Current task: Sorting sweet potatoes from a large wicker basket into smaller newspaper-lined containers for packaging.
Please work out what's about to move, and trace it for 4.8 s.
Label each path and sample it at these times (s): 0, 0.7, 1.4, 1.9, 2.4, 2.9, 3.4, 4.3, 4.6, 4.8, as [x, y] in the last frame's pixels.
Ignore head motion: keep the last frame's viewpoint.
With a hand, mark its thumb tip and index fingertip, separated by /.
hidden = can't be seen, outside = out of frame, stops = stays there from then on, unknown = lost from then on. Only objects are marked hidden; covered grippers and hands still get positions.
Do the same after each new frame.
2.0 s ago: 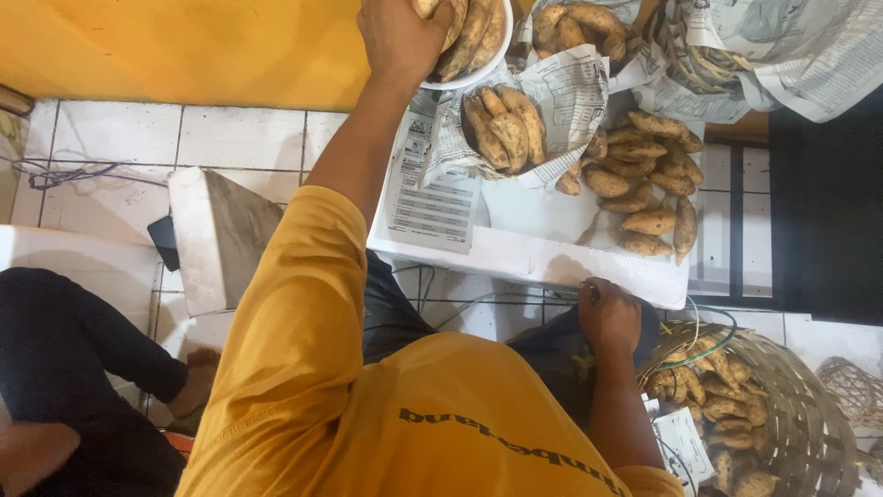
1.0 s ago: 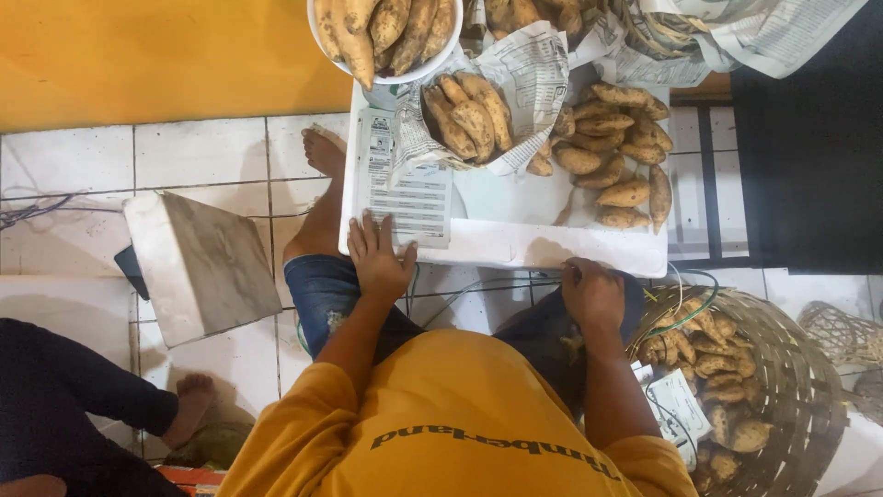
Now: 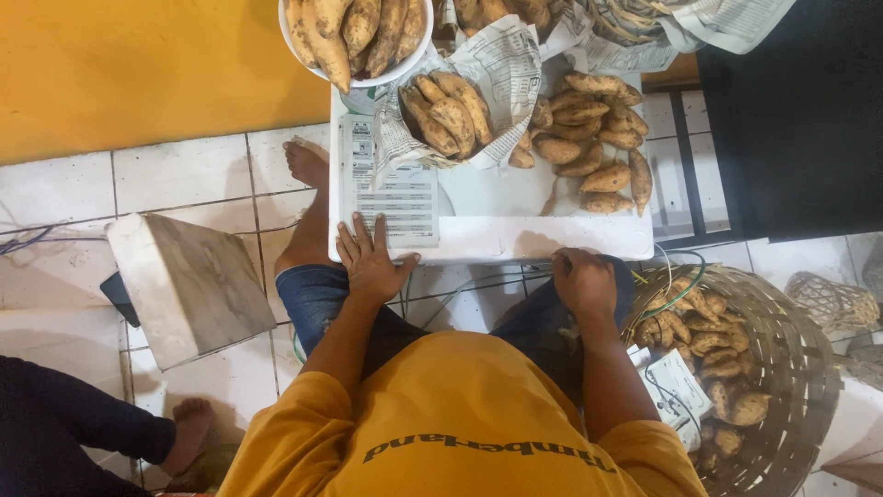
small newspaper-lined basket: [697, 14] [697, 14] outside outside [626, 175] [514, 212] [509, 210] [494, 193] [457, 156] [457, 156]
short sweet potato: hidden hidden hidden hidden [335, 19] [335, 19] [335, 19] [335, 19] [335, 19] [332, 1]
left hand: [416, 259]/[378, 215] [416, 256]/[379, 212] [421, 268]/[383, 213] [419, 268]/[383, 211] [415, 269]/[385, 214] [413, 272]/[385, 217] [411, 272]/[385, 218] [378, 202]/[336, 191] [374, 197]/[334, 188] [372, 196]/[335, 188]
right hand: [558, 255]/[559, 252] [565, 246]/[565, 244] [658, 20]/outside [730, 5]/outside [618, 266]/[613, 259] [543, 276]/[526, 268] [541, 267]/[523, 260] [537, 190]/[524, 179] [401, 76]/[387, 16] [350, 40]/outside

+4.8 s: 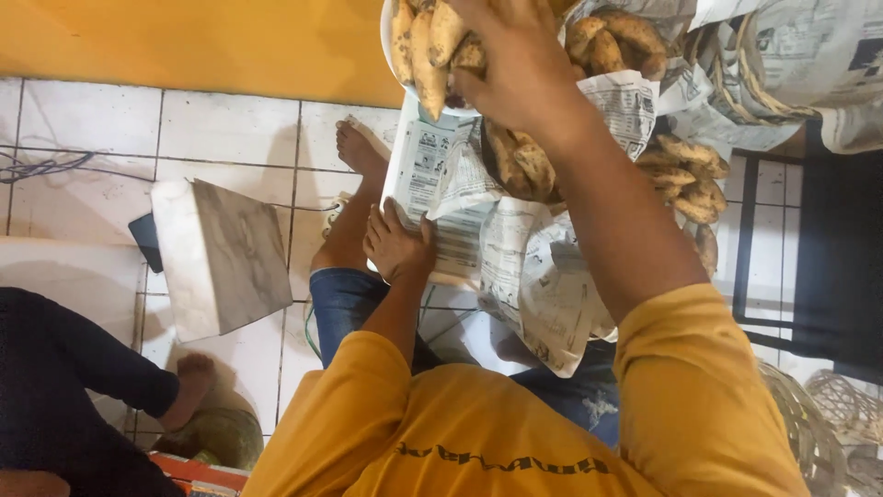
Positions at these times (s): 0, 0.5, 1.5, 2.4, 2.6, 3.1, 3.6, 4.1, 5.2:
short sweet potato: [447, 30] [462, 36] [544, 266] [526, 255] stops
brown sweet potato: hidden hidden [454, 19] [463, 16] [474, 37] [619, 217] [535, 270] stops
pale pointed sweet potato: [428, 72] [428, 72] [428, 72] [428, 72] [428, 72] [428, 72] [428, 72] [426, 50] [547, 240]
right hand: [456, 77]/outside [466, 67]/[468, 35] [559, 267]/[555, 258] [483, 68]/[453, 38] [476, 9]/outside [623, 232]/[615, 216] [532, 193]/[521, 180] [399, 69]/outside [543, 236]/[530, 208]

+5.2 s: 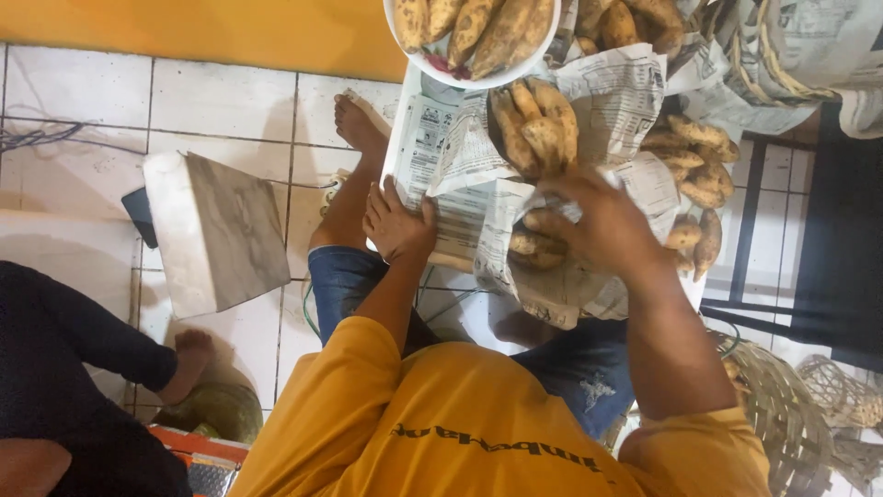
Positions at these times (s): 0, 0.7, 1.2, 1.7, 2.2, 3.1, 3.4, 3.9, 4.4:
long brown sweet potato: [533, 30] [525, 1] [568, 170] [550, 269] stops
small sweet potato: hidden hidden hidden hidden outside [575, 143] [559, 246] [573, 246] hidden
right hand: [546, 218]/[534, 188] outside [577, 203]/[553, 149] [570, 217]/[576, 211] [498, 8]/outside [584, 162]/[562, 124] [567, 253]/[560, 223] [543, 57]/[551, 42] [515, 5]/outside

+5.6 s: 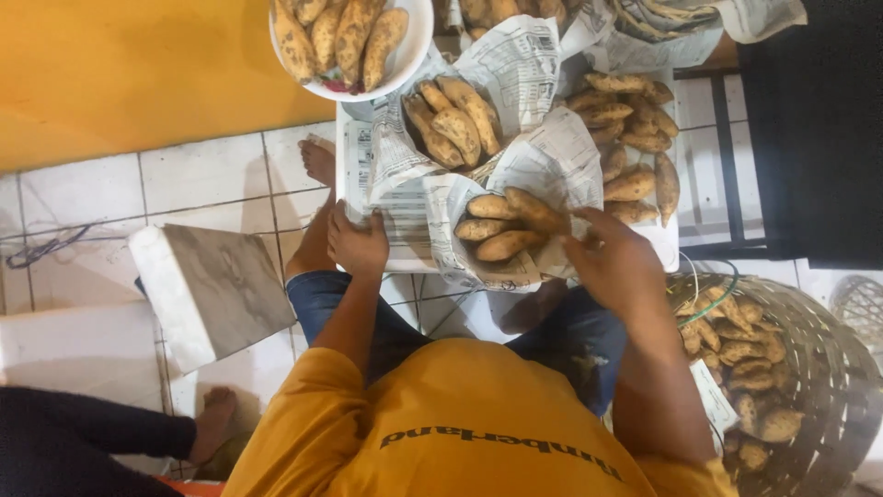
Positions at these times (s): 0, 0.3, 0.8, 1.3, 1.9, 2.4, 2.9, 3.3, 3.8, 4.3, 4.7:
tapered sweet potato: [294, 44] [294, 44] [289, 25] [494, 197] [522, 263] stops
long mottled sweet potato: [355, 36] [355, 36] [355, 36] [355, 36] [355, 36] [364, 16] [377, 14] [544, 243] [525, 222] stops
light tan sweet potato: [384, 44] [384, 44] [384, 44] [384, 44] [384, 44] [384, 44] [384, 44] [384, 44] [384, 44] [391, 26] [515, 154]
left hand: [375, 214]/[339, 202] [330, 156]/[297, 148] [301, 42]/[258, 13] [503, 222]/[517, 176] [439, 78]/[433, 53] [368, 27]/outside [378, 26]/outside [518, 242]/[545, 218] [406, 61]/[401, 37] [379, 55]/[374, 7] [495, 170]/[510, 137]
right hand: [564, 245]/[579, 217] [626, 288]/[648, 272] [608, 293]/[628, 282] [600, 288]/[618, 277] [600, 287]/[613, 279] [598, 282]/[612, 276] [599, 281]/[615, 277] [595, 280]/[608, 275] stops

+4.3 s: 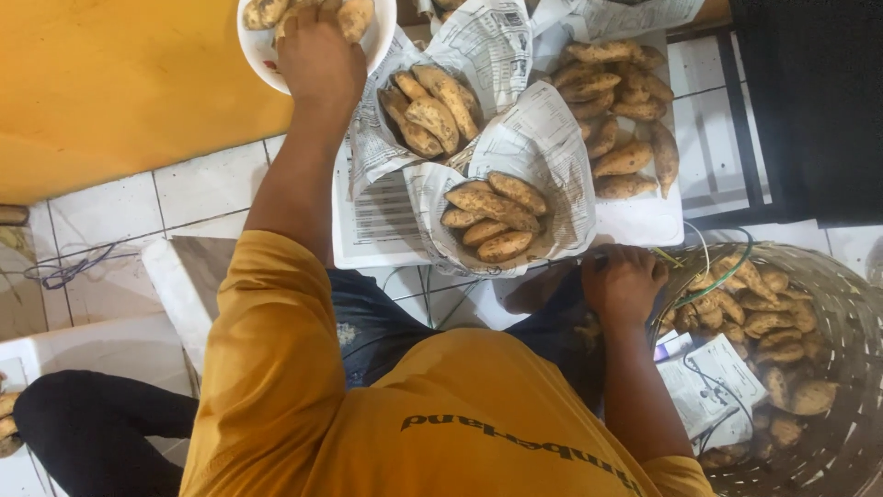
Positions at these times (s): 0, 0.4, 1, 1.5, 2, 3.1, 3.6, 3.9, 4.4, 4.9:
light tan sweet potato: [355, 18] [486, 135] [507, 167] stops
curved sweet potato: hidden hidden [279, 7] outside [489, 167] [454, 215] stops
slender reddish sweet potato: [322, 33] [322, 33] [322, 33] [322, 33] [322, 33] [323, 33] [340, 30] [423, 86] [456, 193] [456, 193]
plump sweet potato: [294, 41] [294, 41] [294, 41] [294, 41] [294, 41] [294, 41] [294, 41] [294, 41] [294, 41] [318, 34]
left hand: [347, 48]/outside [465, 153]/[477, 117] outside [300, 0]/outside [492, 192]/[487, 152] [323, 66]/outside [341, 52]/[331, 11] [427, 110]/[425, 85] [433, 130]/[440, 119] [339, 56]/[311, 14]

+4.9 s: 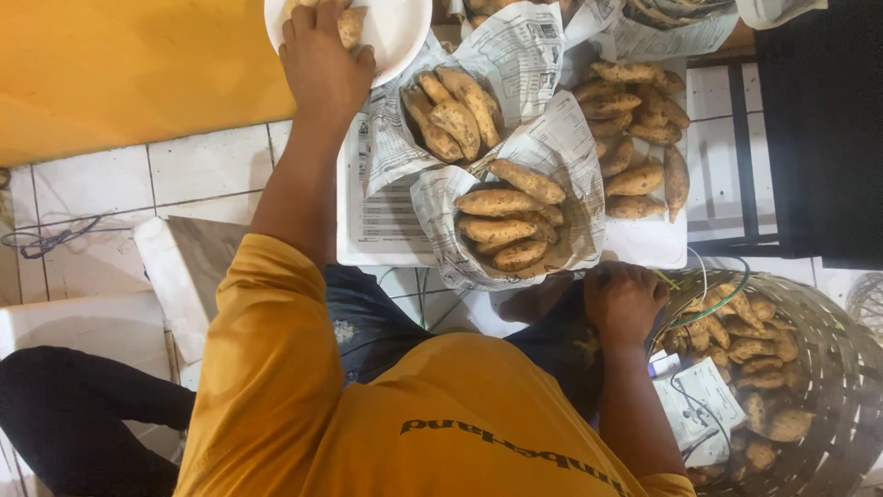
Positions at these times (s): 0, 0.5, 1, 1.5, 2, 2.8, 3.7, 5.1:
plump sweet potato: [348, 28] [368, 30] [542, 220] [543, 249] [519, 261] stops
pair of sweet potatoes: [308, 18] [308, 18] [308, 18] [308, 18] [308, 18] [308, 18] [336, 7] [506, 226]
left hand: [364, 51]/[340, 5] [380, 47]/outside [547, 240]/[547, 197] [540, 242]/[533, 204] [491, 242]/[476, 198] [400, 77]/[379, 36] outside [457, 232]/[434, 191]

